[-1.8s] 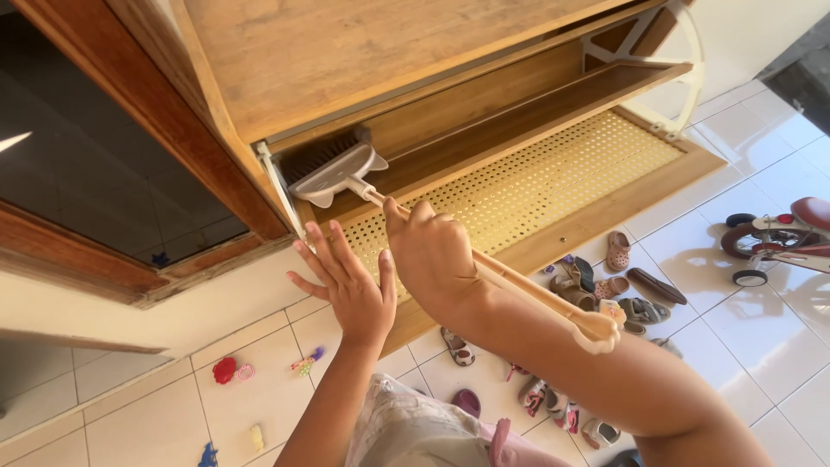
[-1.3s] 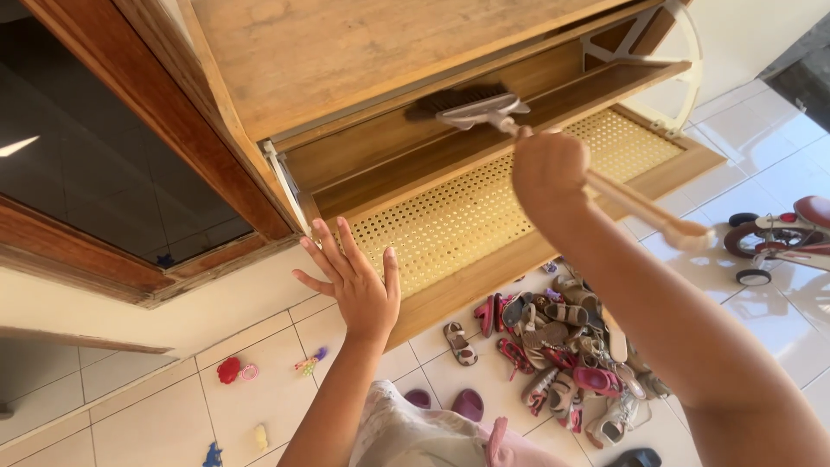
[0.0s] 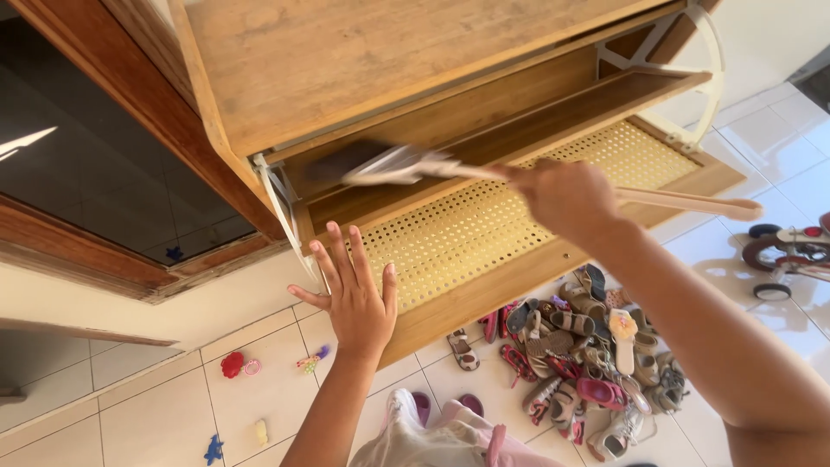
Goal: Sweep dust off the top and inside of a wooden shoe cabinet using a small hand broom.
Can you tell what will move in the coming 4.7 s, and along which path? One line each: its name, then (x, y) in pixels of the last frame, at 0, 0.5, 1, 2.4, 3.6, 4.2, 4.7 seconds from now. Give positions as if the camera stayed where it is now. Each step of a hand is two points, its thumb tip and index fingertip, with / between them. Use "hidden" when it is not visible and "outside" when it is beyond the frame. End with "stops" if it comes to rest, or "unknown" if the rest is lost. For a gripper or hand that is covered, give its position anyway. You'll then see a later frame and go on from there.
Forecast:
small hand broom: (519, 179) (649, 135) (622, 140) (616, 131) (650, 140) (627, 138) (654, 120)
right hand: (521, 180)/(495, 160) (621, 129)/(632, 138) (613, 142)/(594, 122) (620, 133)/(597, 114) (660, 148)/(650, 142) (649, 147)/(638, 136) (702, 130)/(693, 119)

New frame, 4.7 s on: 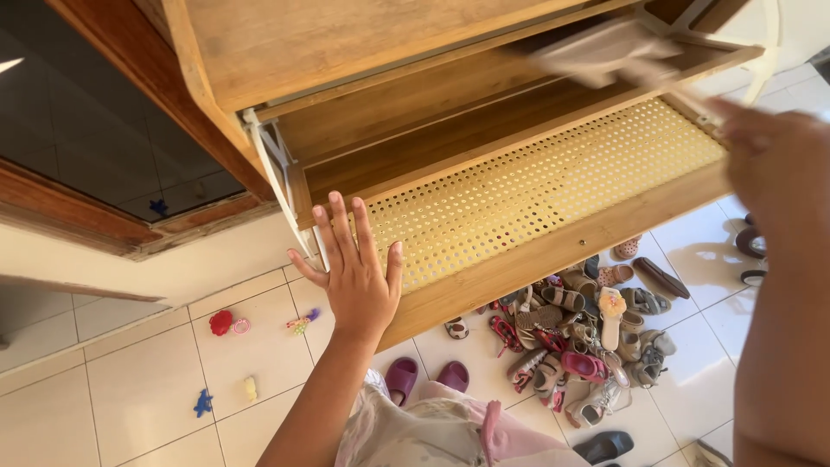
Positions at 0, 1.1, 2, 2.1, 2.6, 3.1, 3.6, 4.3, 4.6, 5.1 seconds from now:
small hand broom: (707, 109) (577, 167) (654, 113) (645, 113) (686, 111) (651, 160) (666, 159) (805, 79) (797, 81) (751, 101)
right hand: (763, 126)/(754, 112) (596, 167)/(614, 174) (680, 114)/(642, 112) (686, 125)/(674, 138) (710, 124)/(715, 137) (677, 185)/(610, 140) (697, 146)/(657, 118) outside outside/(828, 90) (730, 96)/(723, 81)

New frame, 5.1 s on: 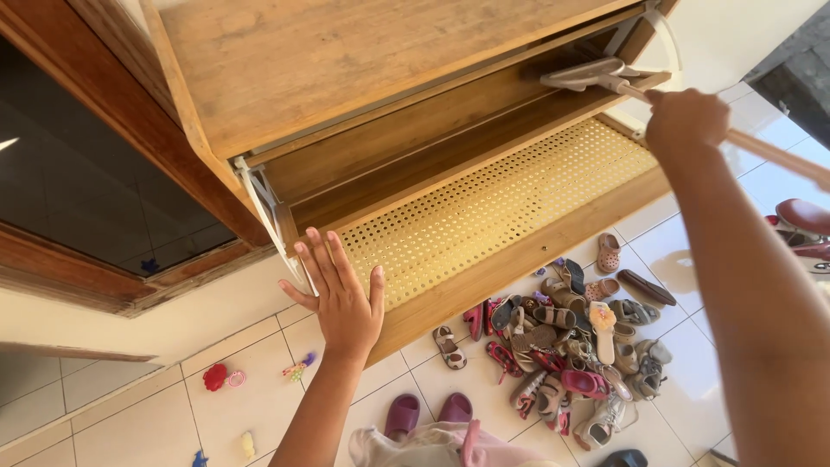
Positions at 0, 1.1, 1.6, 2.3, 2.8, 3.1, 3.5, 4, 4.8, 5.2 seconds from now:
small hand broom: (674, 112) (574, 151) (458, 203) (680, 219) (575, 272) (513, 254) (491, 245) (537, 222) (509, 276) (573, 253)
left hand: (378, 268)/(327, 235) (377, 269)/(331, 233) (371, 264)/(322, 233) (354, 263)/(316, 230) (313, 272)/(310, 226) (303, 271)/(306, 223) (302, 272)/(293, 224) (299, 272)/(286, 227) (301, 266)/(283, 228) (310, 260)/(283, 226)
right hand: (656, 109)/(648, 97) (562, 154)/(540, 143) (448, 197)/(429, 172) (708, 262)/(703, 237) (576, 290)/(552, 252) (507, 261)/(473, 225) (480, 248)/(471, 213) (512, 213)/(533, 230) (504, 283)/(484, 245) (573, 270)/(544, 235)

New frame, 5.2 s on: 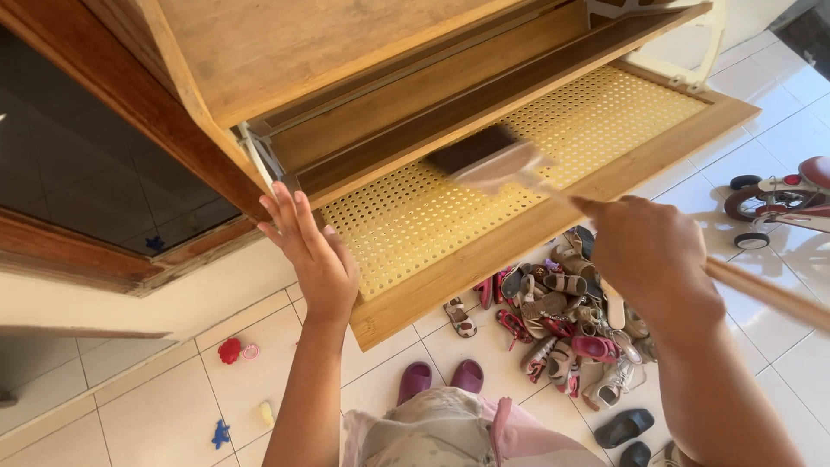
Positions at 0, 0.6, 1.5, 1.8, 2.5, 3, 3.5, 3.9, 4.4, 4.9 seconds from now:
small hand broom: (603, 215) (607, 218) (579, 218) (645, 178) (661, 137) (668, 117) (674, 99) (588, 131) (630, 119) (595, 141)
wooden flip-down cabinet door with cane panel: (515, 169) (511, 161) (523, 164) (527, 162) (536, 163) stops
left hand: (324, 230)/(296, 192) (330, 225)/(295, 192) (332, 221)/(302, 185) (349, 217)/(310, 178) (370, 214)/(315, 173) (375, 214)/(313, 174) (379, 217)/(315, 177) (377, 213)/(314, 173) (379, 213)/(316, 173) (364, 215)/(319, 172)
right hand: (603, 233)/(570, 198) (626, 241)/(601, 197) (584, 218)/(550, 201) (652, 185)/(626, 154) (643, 139)/(621, 113) (666, 121)/(653, 97) (666, 114)/(649, 89) (584, 135)/(558, 120) (631, 125)/(604, 104) (599, 152)/(570, 120)

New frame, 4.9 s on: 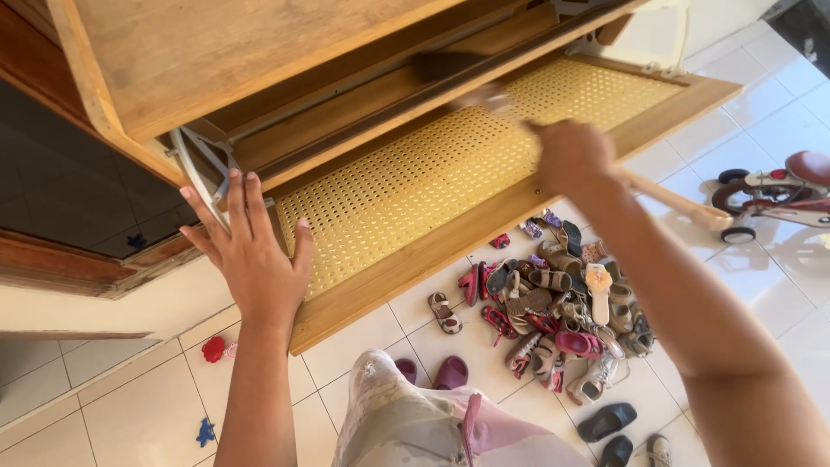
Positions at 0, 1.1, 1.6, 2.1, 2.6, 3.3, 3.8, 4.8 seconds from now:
small hand broom: (551, 140) (543, 146) (409, 211) (373, 217) (515, 165) (653, 141) (725, 127) (639, 118)
left hand: (300, 221)/(250, 177) (288, 226)/(250, 176) (283, 232)/(246, 174) (279, 231)/(243, 174) (280, 234)/(246, 177) (295, 242)/(260, 188) (311, 251)/(272, 204) (314, 252)/(276, 207)
right hand: (555, 152)/(526, 119) (538, 156)/(520, 118) (415, 218)/(374, 182) (399, 226)/(371, 184) (509, 174)/(508, 161) (654, 147)/(627, 120) (720, 152)/(692, 120) (646, 117)/(626, 95)

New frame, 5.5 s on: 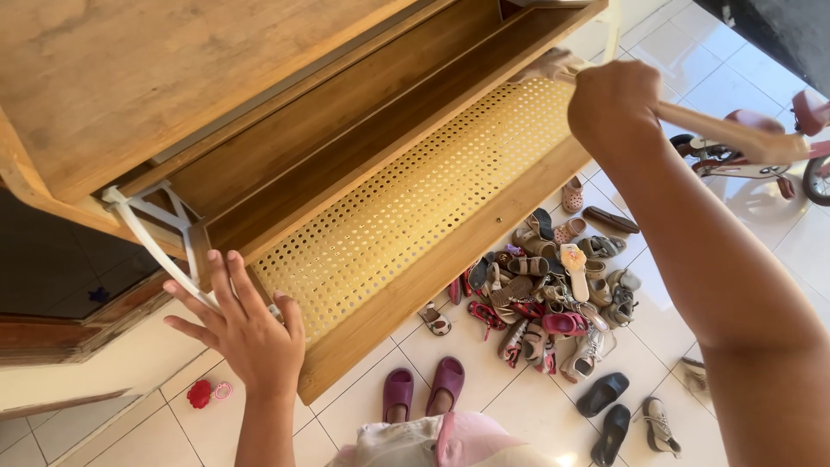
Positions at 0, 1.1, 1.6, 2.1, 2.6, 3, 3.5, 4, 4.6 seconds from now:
small hand broom: (622, 97) (656, 137) (721, 177) (703, 253) (619, 230) (461, 268) (477, 263) (444, 279) (438, 253)
wooden flip-down cabinet door with cane panel: (441, 189) (444, 194) (435, 203) (434, 204) (431, 198) (432, 193) (415, 205) stops
left hand: (275, 296)/(227, 254) (332, 285)/(255, 247) (460, 316)/(433, 254) (457, 321)/(432, 259) (416, 293)/(390, 250) (371, 313)/(345, 276) (277, 339)/(226, 323) (299, 332)/(195, 319) (296, 335)/(204, 314)
right hand: (596, 95)/(601, 98) (653, 151)/(625, 122) (736, 224)/(714, 200) (716, 276)/(682, 244) (630, 242)/(586, 224) (483, 280)/(468, 275) (474, 270)/(460, 237) (439, 283)/(409, 254) (429, 258)/(408, 227)

